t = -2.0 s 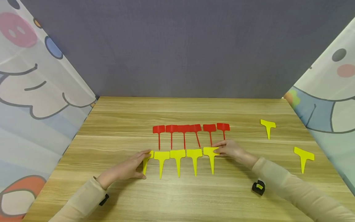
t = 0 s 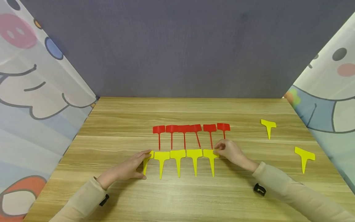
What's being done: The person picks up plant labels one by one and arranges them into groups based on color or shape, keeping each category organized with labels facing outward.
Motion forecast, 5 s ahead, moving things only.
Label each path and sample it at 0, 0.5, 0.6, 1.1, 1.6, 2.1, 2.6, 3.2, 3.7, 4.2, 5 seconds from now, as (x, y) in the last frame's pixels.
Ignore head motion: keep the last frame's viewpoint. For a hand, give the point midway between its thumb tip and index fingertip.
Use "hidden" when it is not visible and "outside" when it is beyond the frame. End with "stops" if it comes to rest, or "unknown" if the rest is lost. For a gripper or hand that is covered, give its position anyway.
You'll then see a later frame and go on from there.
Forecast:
right hand: (216, 153) (220, 146) (221, 145) (232, 137) (246, 130) (257, 125) (266, 122) (272, 120) (273, 120) (271, 121) (271, 122)

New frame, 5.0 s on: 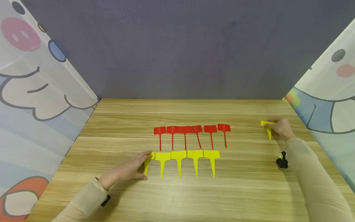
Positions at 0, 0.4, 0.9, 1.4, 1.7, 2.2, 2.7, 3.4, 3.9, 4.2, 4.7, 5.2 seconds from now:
yellow T-shaped plant label: (268, 128) (269, 128) (269, 128) (269, 127) (267, 127) (260, 128) (253, 131) (238, 142) (235, 148) (233, 151) (232, 154) (232, 156)
right hand: (271, 123) (271, 123) (270, 123) (272, 121) (271, 122) (265, 124) (256, 127) (241, 138) (236, 144) (235, 147) (233, 151) (232, 153)

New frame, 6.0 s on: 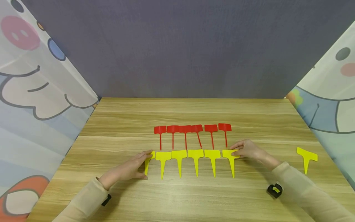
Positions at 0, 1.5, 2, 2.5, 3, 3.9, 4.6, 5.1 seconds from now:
right hand: (232, 155) (232, 156) (232, 157) (233, 155) (240, 150) (268, 142) (291, 143) (306, 145)

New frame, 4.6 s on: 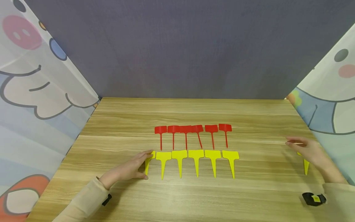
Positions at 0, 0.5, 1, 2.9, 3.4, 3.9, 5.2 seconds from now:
yellow T-shaped plant label: (306, 160) (306, 160) (306, 160) (306, 159) (306, 159) (306, 157) (283, 150)
right hand: (291, 143) (306, 146) (311, 147) (309, 153) (308, 154) (306, 150) (287, 144)

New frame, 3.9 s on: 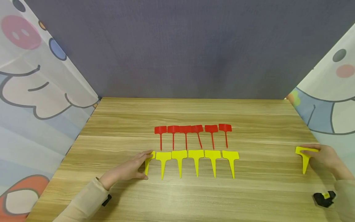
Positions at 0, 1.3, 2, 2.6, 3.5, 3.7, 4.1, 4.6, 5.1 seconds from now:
yellow T-shaped plant label: (306, 157) (283, 150) (270, 151) (262, 153) (253, 157) (252, 157) stops
right hand: (306, 150) (287, 144) (273, 145) (262, 147) (252, 152) (251, 153) (251, 154) (249, 155) (249, 156)

